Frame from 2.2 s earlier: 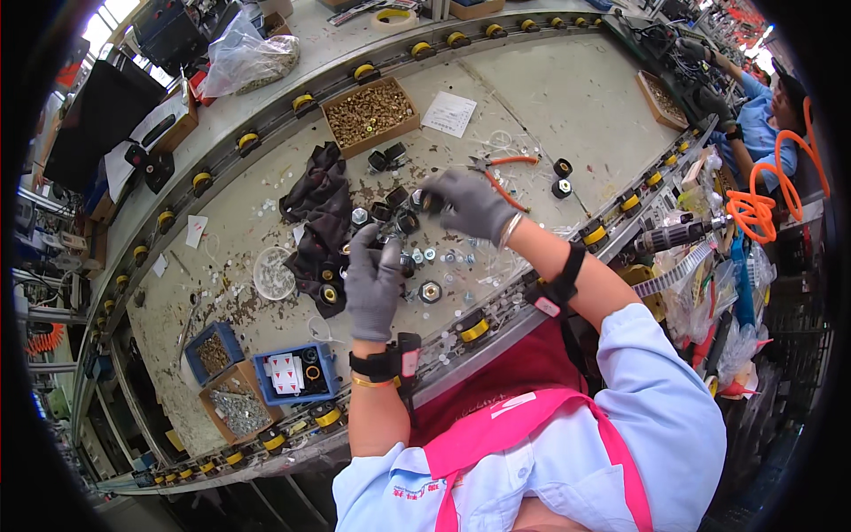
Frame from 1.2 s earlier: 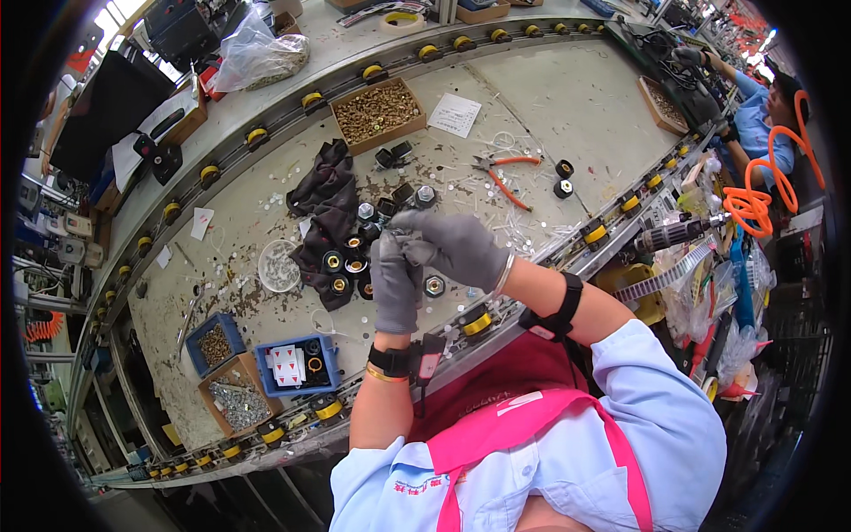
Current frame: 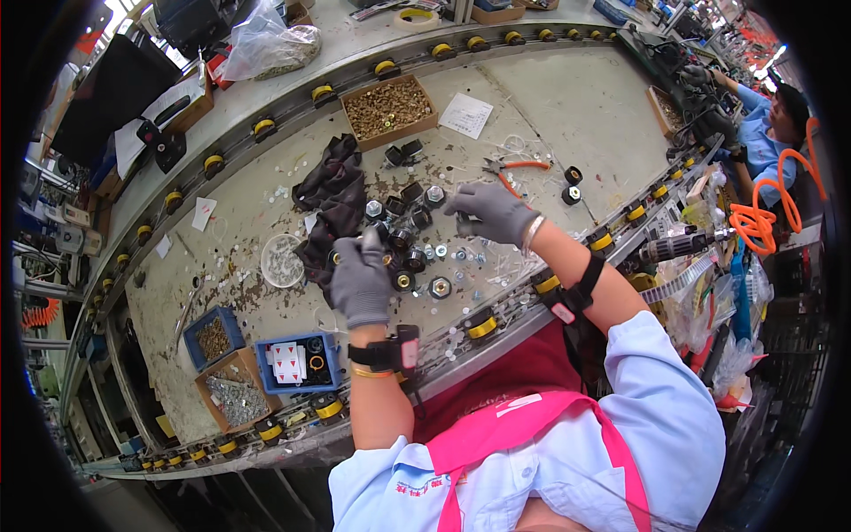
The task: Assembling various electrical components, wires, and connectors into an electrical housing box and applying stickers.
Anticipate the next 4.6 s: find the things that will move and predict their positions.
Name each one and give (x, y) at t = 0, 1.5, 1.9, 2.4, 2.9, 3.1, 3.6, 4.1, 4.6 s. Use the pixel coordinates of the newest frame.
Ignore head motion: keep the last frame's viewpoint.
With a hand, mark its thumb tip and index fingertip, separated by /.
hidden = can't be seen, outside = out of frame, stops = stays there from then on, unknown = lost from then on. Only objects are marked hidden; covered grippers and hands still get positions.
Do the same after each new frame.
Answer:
black round connector with bolt: (455, 207) (426, 226) (417, 246) (424, 250) (416, 245) (403, 232) hidden hidden hidden
black round connector with bolt: hidden hidden hidden hidden hidden hidden (432, 209) (414, 240) (407, 247)
left hand: (366, 229)/(358, 249) (425, 229)/(430, 221) (402, 231)/(408, 232) (409, 237)/(420, 233) (399, 230)/(414, 227) (387, 226)/(389, 237) (381, 231)/(380, 235) (386, 226)/(410, 225) (378, 229)/(408, 239)
right hand: (464, 220)/(448, 207) (436, 242)/(424, 214) (431, 257)/(412, 228) (426, 258)/(412, 218) (423, 252)/(411, 220) (426, 227)/(417, 205) (438, 222)/(431, 200) (411, 254)/(400, 217) (415, 254)/(398, 225)

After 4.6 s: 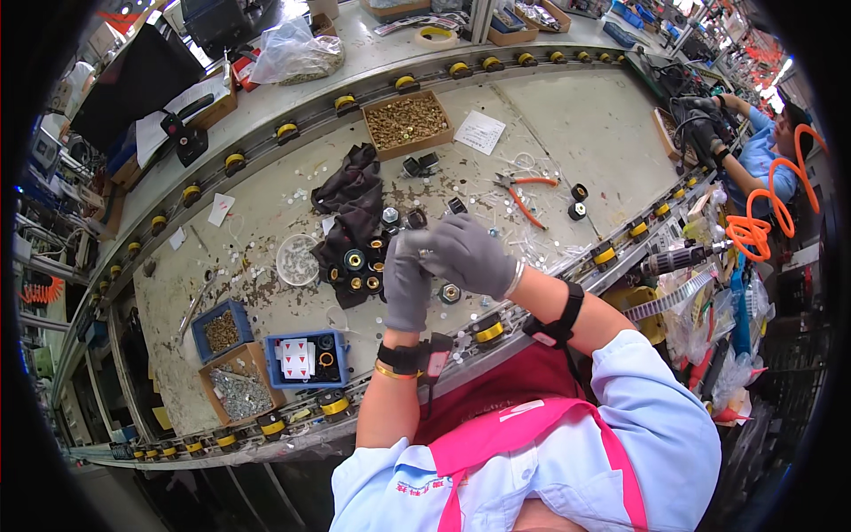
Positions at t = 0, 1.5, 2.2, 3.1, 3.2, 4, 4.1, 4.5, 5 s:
black round connector with bolt: (456, 206) (456, 206) (449, 207) (405, 245) (404, 244) (407, 244) (403, 246) (402, 248) hidden
left hand: (392, 234)/(420, 246) (394, 236)/(408, 245) (377, 253)/(350, 267) (377, 236)/(403, 248) (378, 236)/(403, 247) (384, 235)/(404, 244) (385, 238)/(404, 246) (385, 238)/(402, 245) (369, 243)/(361, 259)
right hand: (427, 259)/(413, 230) (426, 247)/(417, 215) (457, 215)/(443, 197) (413, 246)/(402, 212) (417, 241)/(406, 206) (414, 253)/(401, 219) (414, 245)/(401, 215) (411, 251)/(393, 218) (440, 214)/(422, 198)

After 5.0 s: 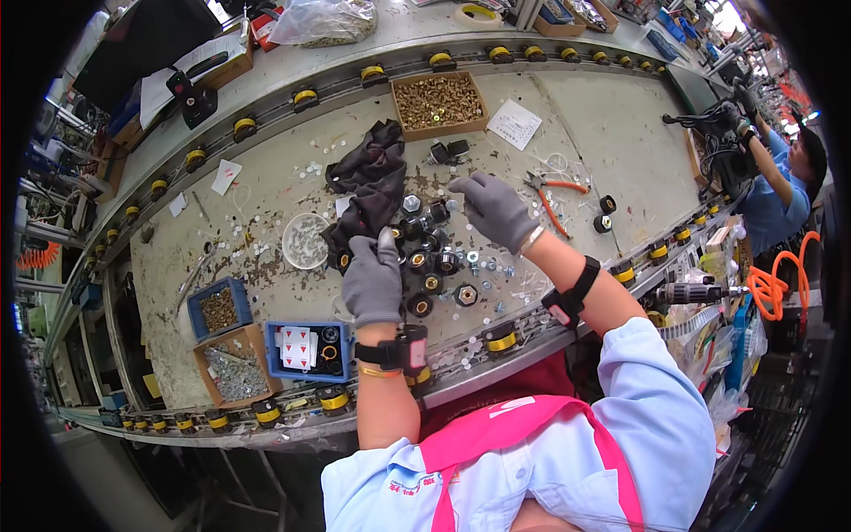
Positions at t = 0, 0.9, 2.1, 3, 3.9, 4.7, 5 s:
black round connector with bolt: hidden hidden hidden hidden hidden (417, 228) (432, 241)
left hand: (384, 234)/(372, 249) (377, 239)/(402, 237) (391, 233)/(417, 248) (399, 237)/(415, 234) (397, 221)/(358, 214) (410, 234)/(416, 218) (421, 239)/(433, 234)
right hand: (463, 210)/(445, 192) (408, 248)/(394, 227) (424, 255)/(410, 220) (429, 245)/(415, 210) (451, 162)/(439, 139) (416, 223)/(410, 215) (433, 249)/(433, 240)

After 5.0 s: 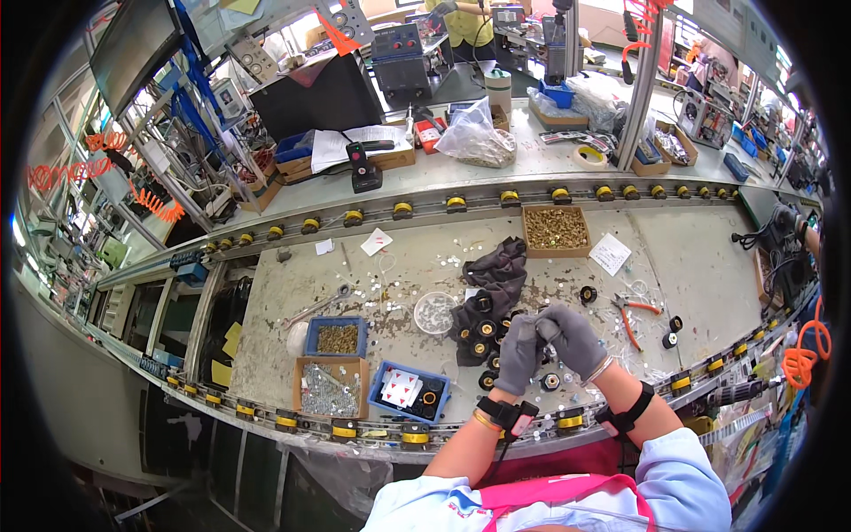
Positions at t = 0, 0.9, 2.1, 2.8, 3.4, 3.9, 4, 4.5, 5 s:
black round connector with bolt: (539, 326) (578, 379) (559, 392) (567, 361) hidden hidden hidden hidden hidden
left hand: (531, 323)/(539, 324) (572, 376)/(578, 390) (547, 377)/(552, 409) (551, 354)/(560, 387) (524, 303)/(529, 325) (586, 322)/(578, 320) (617, 343)/(605, 344) (614, 320)/(599, 315) (606, 317)/(599, 314)
right hand: (540, 329)/(540, 324) (580, 392)/(583, 364) (565, 409)/(561, 399) (566, 390)/(568, 366) (579, 353)/(582, 333) (663, 388)/(673, 376) (684, 389)/(695, 378) (697, 369)/(704, 361) (695, 367)/(698, 366)

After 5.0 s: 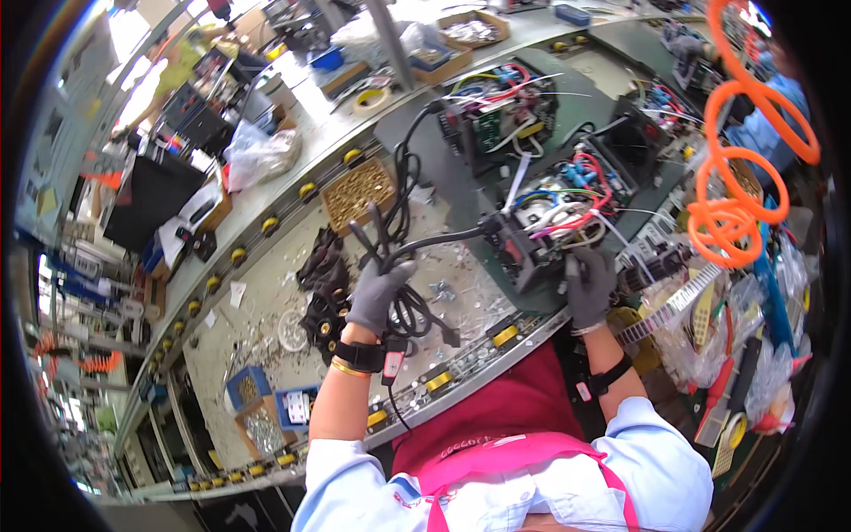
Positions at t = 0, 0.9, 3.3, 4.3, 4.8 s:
dark green conveyor pallet: (476, 197) (469, 199) (469, 199) (368, 307) (365, 282)
open electrical housing with long white zip ties: (552, 219) (545, 215) (545, 215) (300, 396) (311, 385)
open electrical housing with wiring: (496, 117) (478, 120) (478, 120) (261, 294) (261, 294)
open electrical housing with yellow wire: (648, 130) (629, 125) (629, 125) (451, 272) (434, 271)
bundled black power cord: (396, 279) (420, 351) (323, 432) (336, 436) (367, 437)
left hand: (414, 267)/(413, 264) (380, 309)/(346, 279) (278, 361)/(296, 358) (312, 445)/(306, 430) (372, 382)/(367, 361)
right hand: (574, 260)/(578, 257) (445, 381)/(425, 376) (399, 471)/(363, 442) (507, 256)/(525, 238) (525, 288)/(539, 259)

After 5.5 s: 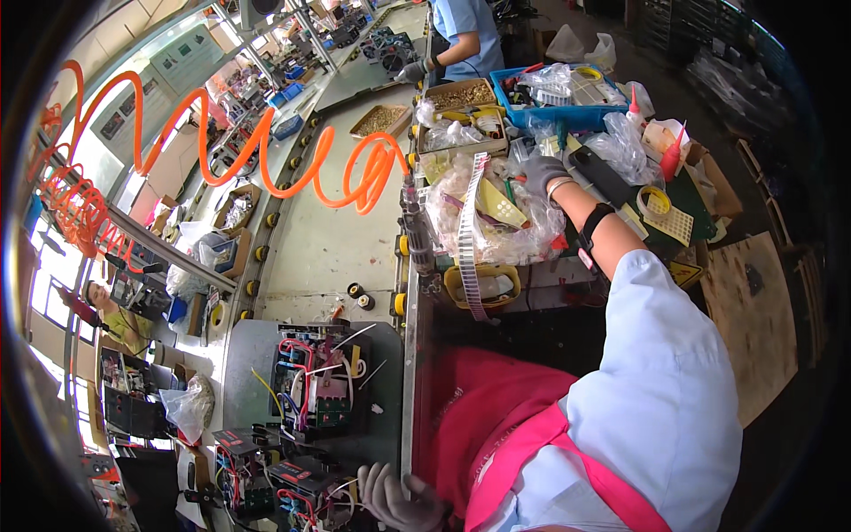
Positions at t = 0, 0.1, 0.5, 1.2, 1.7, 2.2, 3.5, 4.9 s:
green-and-red handled cutters: hidden (532, 154) (467, 180) (407, 356) (361, 350) (367, 341) (409, 332) (360, 379)
left hand: (408, 476)/(389, 469) (417, 455)/(398, 446) (422, 416)/(396, 395) (419, 405)/(407, 395) (346, 377)/(333, 362) (341, 390)/(331, 379) (396, 382)/(376, 374) (359, 429)/(363, 431)
right hand: (526, 176)/(527, 173) (534, 179)/(534, 177) (480, 172)/(475, 170) (416, 382)/(391, 356) (385, 351)/(344, 333) (387, 355)/(356, 326) (425, 338)/(401, 314) (387, 373)/(341, 361)

